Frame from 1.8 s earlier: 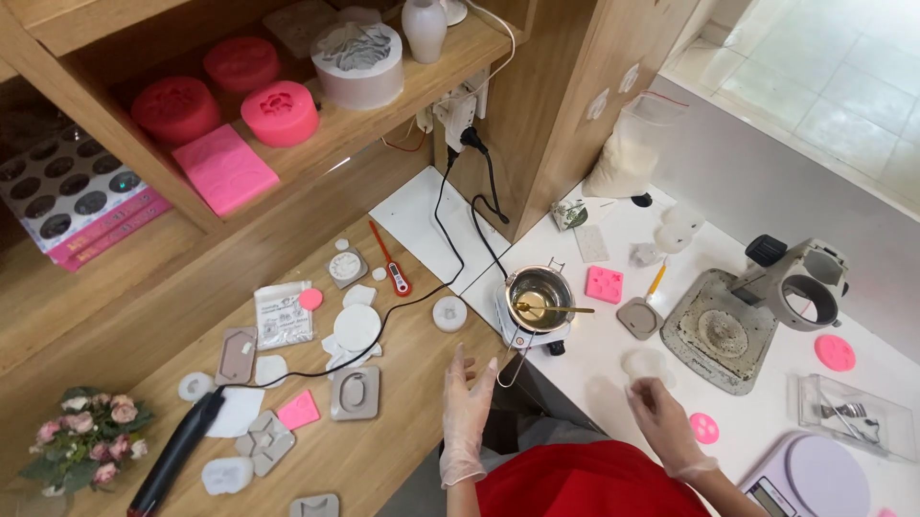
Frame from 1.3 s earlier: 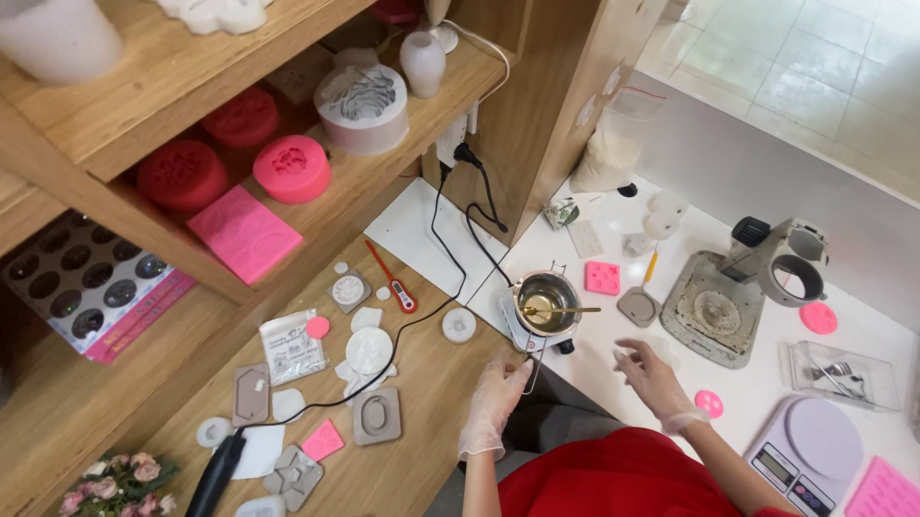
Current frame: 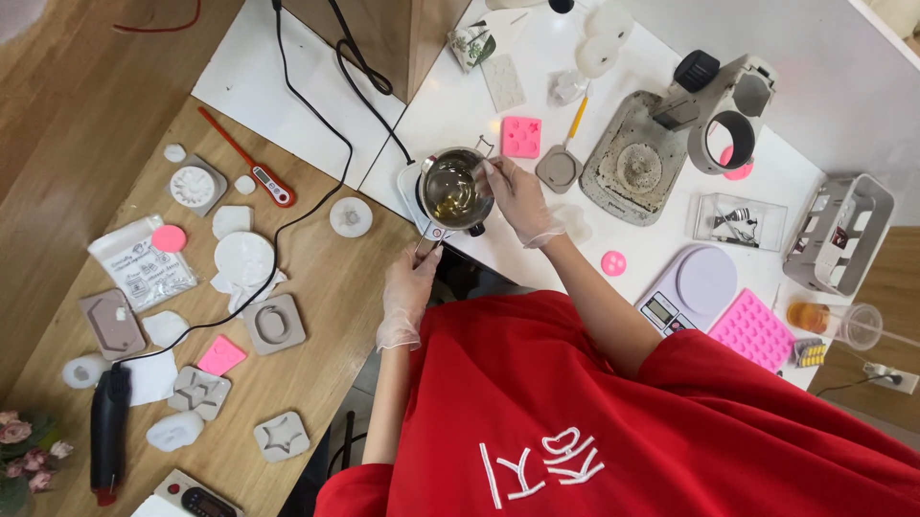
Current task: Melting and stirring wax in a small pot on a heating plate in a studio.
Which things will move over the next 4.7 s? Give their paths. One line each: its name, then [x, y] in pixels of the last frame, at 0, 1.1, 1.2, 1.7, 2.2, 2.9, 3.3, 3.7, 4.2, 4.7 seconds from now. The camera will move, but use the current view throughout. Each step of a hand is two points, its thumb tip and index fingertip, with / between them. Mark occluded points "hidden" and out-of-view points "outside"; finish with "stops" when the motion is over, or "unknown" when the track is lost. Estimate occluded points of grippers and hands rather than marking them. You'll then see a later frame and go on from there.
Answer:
gold stirring spoon: [469, 184] [467, 170] [464, 175] [445, 180] [446, 179] [448, 182] [445, 183] stops
left hand: [440, 252]/[433, 264] [427, 245]/[415, 260] stops
right hand: [483, 165]/[475, 172] [491, 161]/[479, 166] [502, 163]/[493, 172] [472, 181]/[459, 187] [484, 180]/[475, 189] [486, 196]/[477, 204] [474, 201]/[465, 208] [471, 203]/[460, 212] [467, 211]/[460, 219] [468, 200]/[459, 210]

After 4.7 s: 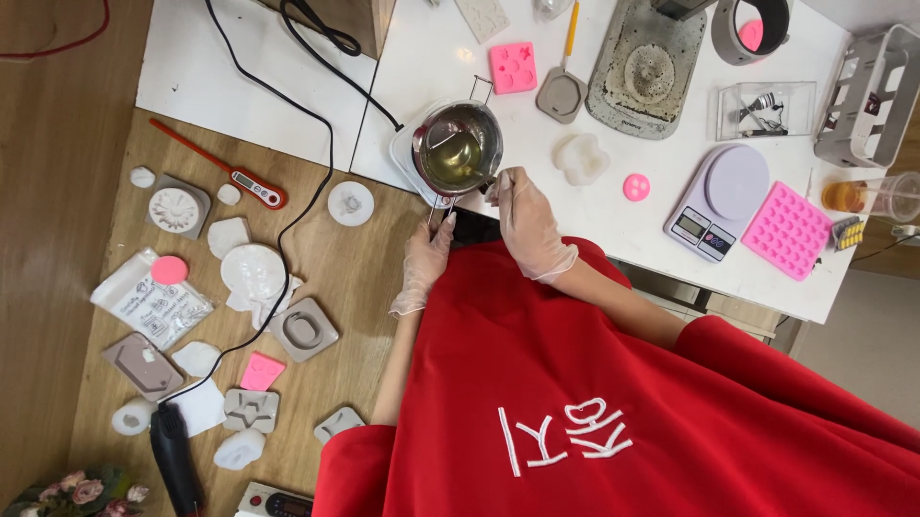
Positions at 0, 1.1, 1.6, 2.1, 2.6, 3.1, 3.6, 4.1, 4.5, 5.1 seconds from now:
gold stirring spoon: [476, 172] [465, 183] [468, 179] [468, 179] [468, 176] [482, 147] [476, 151] [465, 112] [461, 105] [465, 101]
left hand: [454, 220]/[445, 238] [455, 220]/[444, 237] [454, 219]/[445, 239] [455, 221]/[444, 239] [453, 218]/[446, 239] [453, 216]/[436, 222] [459, 218]/[434, 189] [441, 188]/[424, 155] [433, 188]/[423, 157] [428, 180]/[416, 155]
right hand: [505, 180]/[497, 192] [484, 197]/[480, 209] [489, 187]/[485, 198] [477, 190]/[474, 198] [482, 193]/[479, 196] [515, 128]/[502, 144] [494, 129]/[483, 134] [484, 87]/[492, 97] [485, 78]/[492, 84] [505, 85]/[493, 76]

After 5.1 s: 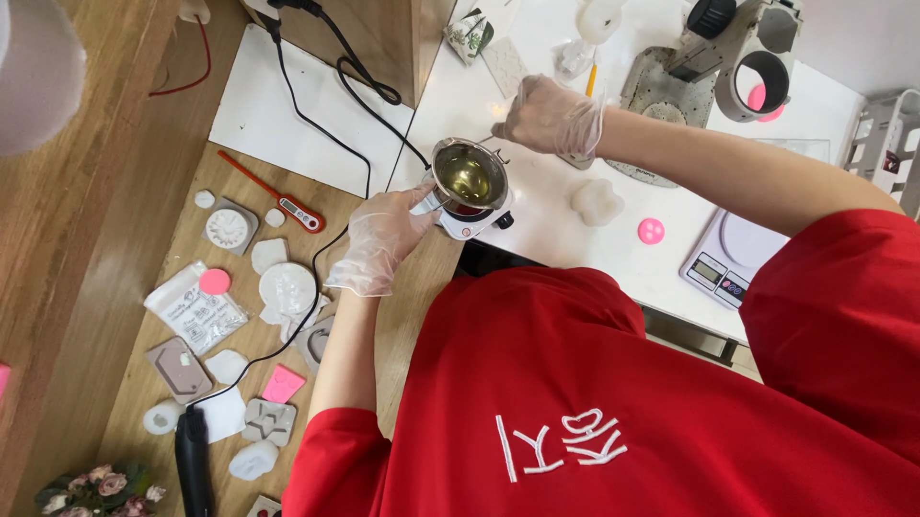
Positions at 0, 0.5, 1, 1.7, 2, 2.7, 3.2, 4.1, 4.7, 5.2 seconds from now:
gold stirring spoon: [477, 145] [485, 149] [485, 149] [492, 162] [491, 156] [489, 157] [494, 165] [468, 162] stops
right hand: [514, 132]/[503, 124] [521, 133]/[514, 127] [525, 134]/[527, 132] [527, 149]/[537, 151] [526, 145]/[532, 145] [524, 145]/[526, 146] [521, 147]/[534, 149] [466, 129]/[480, 129] [486, 120]/[492, 125] [479, 120]/[487, 122]

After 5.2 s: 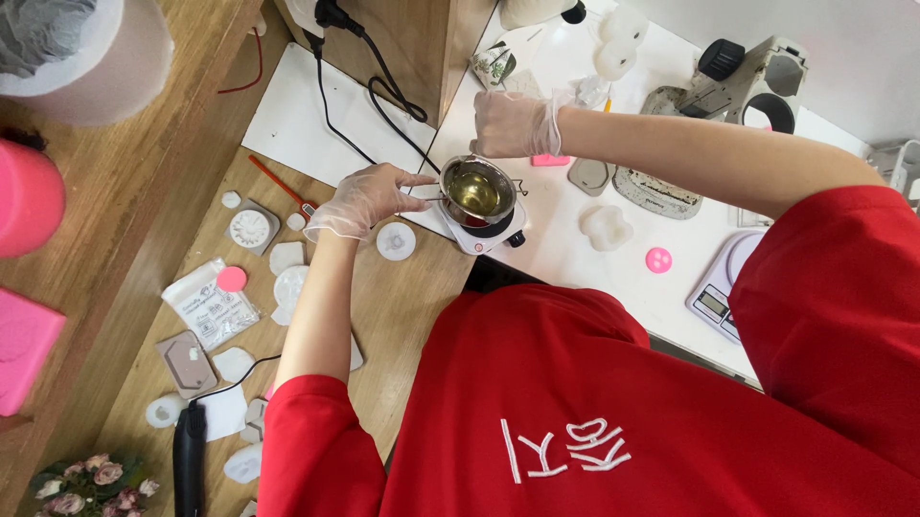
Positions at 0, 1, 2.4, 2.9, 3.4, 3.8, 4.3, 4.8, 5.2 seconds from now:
small steel melting pot: [477, 191] [478, 190] [477, 196] [476, 187] [463, 192] stops
gold stirring spoon: [473, 167] [481, 156] [464, 184] [486, 168] [491, 183] [490, 170] stops
left hand: [431, 210]/[433, 185] [428, 210]/[432, 185] [430, 229]/[431, 197] [450, 242]/[436, 220] [451, 250]/[403, 223] [441, 257]/[394, 240] [429, 265]/[391, 250] [432, 266]/[400, 246] [435, 274]/[407, 249]
right hand: [485, 134]/[492, 136] [512, 136]/[522, 134] [464, 149]/[475, 154] [493, 165]/[501, 167] [509, 179]/[514, 182] [509, 163]/[529, 171] [511, 146]/[527, 164] [500, 155]/[513, 151] [498, 156]/[513, 149]

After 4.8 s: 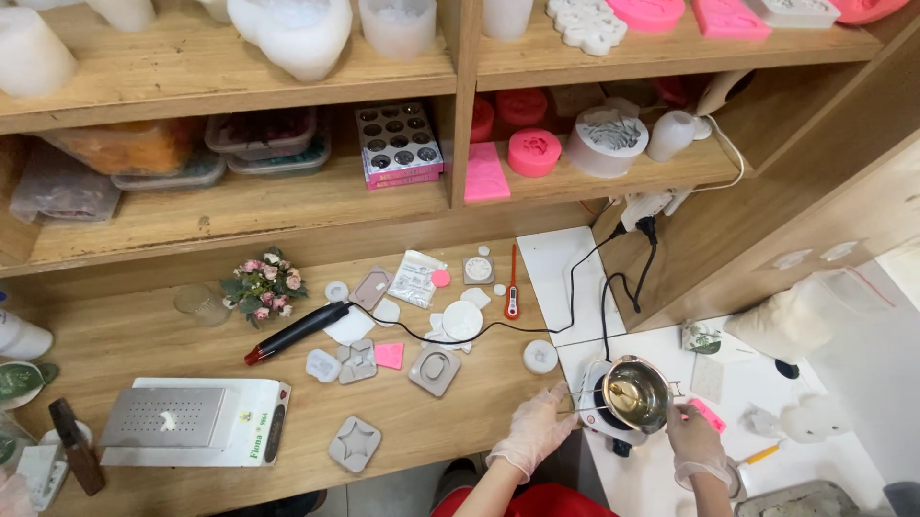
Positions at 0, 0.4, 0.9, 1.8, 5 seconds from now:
small steel melting pot: [634, 395] [637, 396] [639, 394] [653, 413] hidden
left hand: [576, 416]/[562, 383] [571, 423]/[565, 389] [567, 425]/[556, 389] [605, 448]/[599, 446] unknown
right hand: [670, 406]/[676, 415] [669, 405]/[677, 414] [681, 407]/[687, 411] [673, 403]/[665, 400] unknown

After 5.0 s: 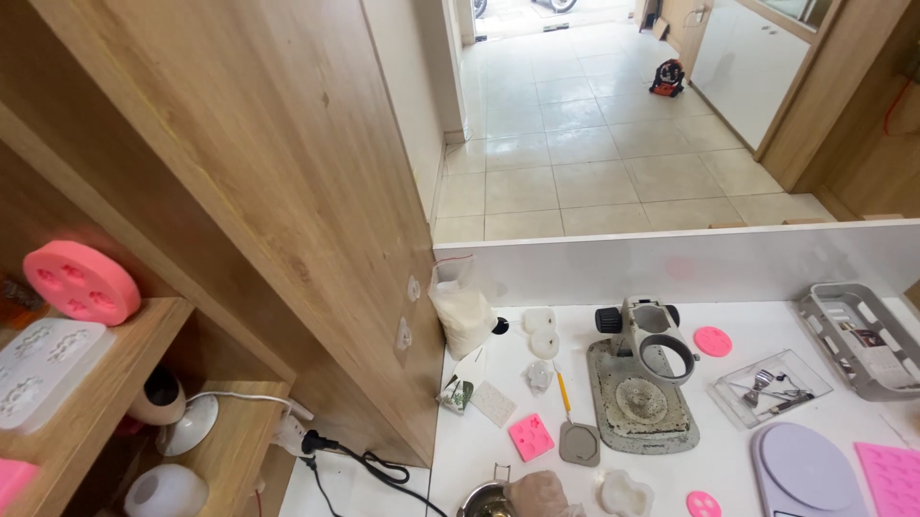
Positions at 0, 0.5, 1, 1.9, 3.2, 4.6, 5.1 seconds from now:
gold stirring spoon: hidden hidden [496, 497] [505, 489] [498, 475] [500, 481] [489, 494]

